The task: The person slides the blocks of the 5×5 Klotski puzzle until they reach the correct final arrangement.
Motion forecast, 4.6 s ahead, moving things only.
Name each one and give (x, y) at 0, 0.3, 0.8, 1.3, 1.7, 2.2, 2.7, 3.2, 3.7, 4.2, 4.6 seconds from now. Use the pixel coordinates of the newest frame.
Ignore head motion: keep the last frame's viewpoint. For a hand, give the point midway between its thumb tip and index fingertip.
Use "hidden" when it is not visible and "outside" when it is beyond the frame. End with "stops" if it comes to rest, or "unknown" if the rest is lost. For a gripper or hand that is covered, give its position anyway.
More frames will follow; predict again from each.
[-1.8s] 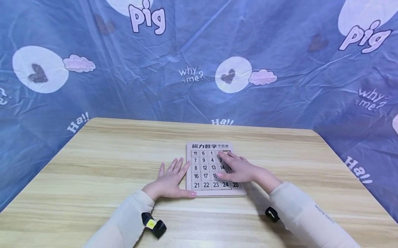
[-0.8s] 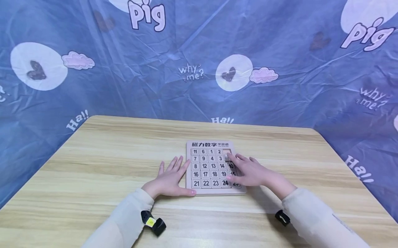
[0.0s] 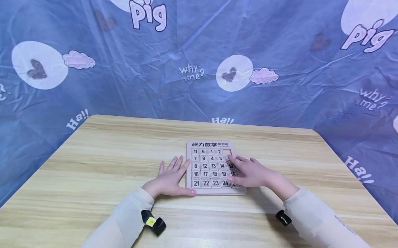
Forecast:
number 2 tile: (220, 152) (220, 152) (221, 152) (228, 151) (228, 152) (228, 152) (228, 152) (228, 152) (228, 152) (229, 153) (230, 159)
number 8 tile: (196, 166) (196, 166) (196, 166) (196, 166) (196, 166) (196, 158) stops
number 10 tile: (231, 166) (231, 166) (231, 166) (231, 166) (231, 166) (231, 166) (231, 166) (231, 166) (231, 166) (232, 171) (233, 175)
number 11 tile: (195, 152) (195, 152) (197, 152) (204, 152) stops
number 15 tile: (233, 174) (233, 174) (233, 174) (233, 174) (233, 174) (233, 174) (233, 174) (233, 174) (234, 176) (234, 177) (236, 185)
number 16 tile: (196, 174) (196, 174) (196, 174) (196, 174) (196, 174) (196, 166) stops
number 20 tile: (236, 184) (236, 184) (236, 184) (236, 184) (236, 184) (236, 184) (232, 184) (228, 184) stops
number 21 tile: (197, 183) (197, 183) (197, 183) (197, 183) (196, 183) (196, 174) stops
number 22 tile: (206, 183) (206, 183) (206, 183) (206, 183) (206, 183) (206, 183) (206, 183) (198, 184) stops
number 23 tile: (216, 183) (216, 183) (216, 183) (216, 183) (216, 183) (216, 183) (216, 183) (208, 184) stops
number 24 tile: (225, 183) (225, 183) (225, 183) (225, 183) (225, 183) (225, 183) (225, 183) (218, 184) stops
right hand: (232, 167) (231, 167) (195, 162) (201, 162) (200, 193) (197, 193) (232, 193) (235, 201) (231, 163) (228, 160) (230, 166)

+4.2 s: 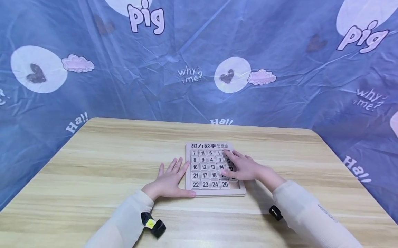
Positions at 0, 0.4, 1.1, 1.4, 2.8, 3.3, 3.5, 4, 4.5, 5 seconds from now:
number 3 tile: (220, 160) (220, 160) (220, 160) (220, 160) (220, 160) (220, 160) (220, 160) (226, 159) stops
number 8 tile: (195, 160) (195, 160) (195, 160) (195, 160) (195, 160) (197, 160) (198, 160) (201, 160) stops
right hand: (227, 161) (229, 167) (233, 161) (234, 167) (227, 160) (198, 172) unknown

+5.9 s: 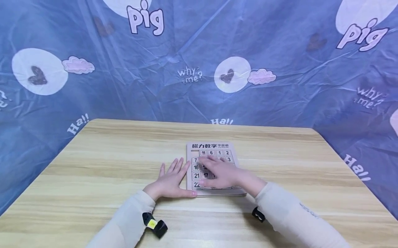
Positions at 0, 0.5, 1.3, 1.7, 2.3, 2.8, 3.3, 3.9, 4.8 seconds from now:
number 2 tile: (228, 153) (224, 153) (218, 153) stops
number 3 tile: (229, 160) (229, 160) (229, 160) (229, 160) (228, 158) (226, 152) stops

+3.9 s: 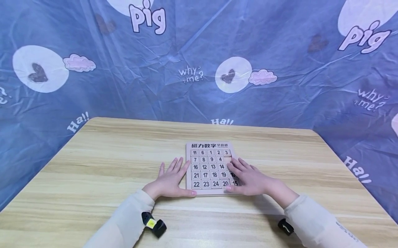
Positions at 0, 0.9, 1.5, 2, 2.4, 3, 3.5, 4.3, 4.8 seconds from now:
number 4 tile: (220, 159) (220, 159) (225, 160) (228, 160) stops
number 7 tile: (195, 159) (195, 160) (201, 160) stops
number 8 tile: (203, 159) (207, 160) (209, 160) hidden hidden hidden (213, 160) stops
number 9 tile: (212, 159) (212, 159) (217, 160) hidden hidden hidden (221, 160) stops
right hand: (231, 177) (193, 178) (202, 177) (199, 169) (192, 167) (208, 165) (227, 161) (229, 166) (235, 174)

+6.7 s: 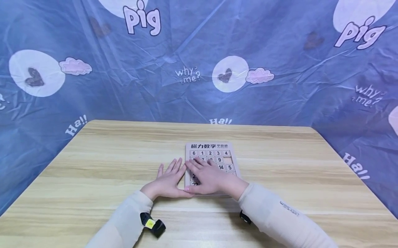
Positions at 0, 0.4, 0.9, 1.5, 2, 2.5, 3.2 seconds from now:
number 9 tile: (220, 160) (223, 160) (228, 160) (228, 160) (228, 160) (228, 160) hidden
number 11 tile: (195, 160) hidden hidden hidden (203, 160) stops

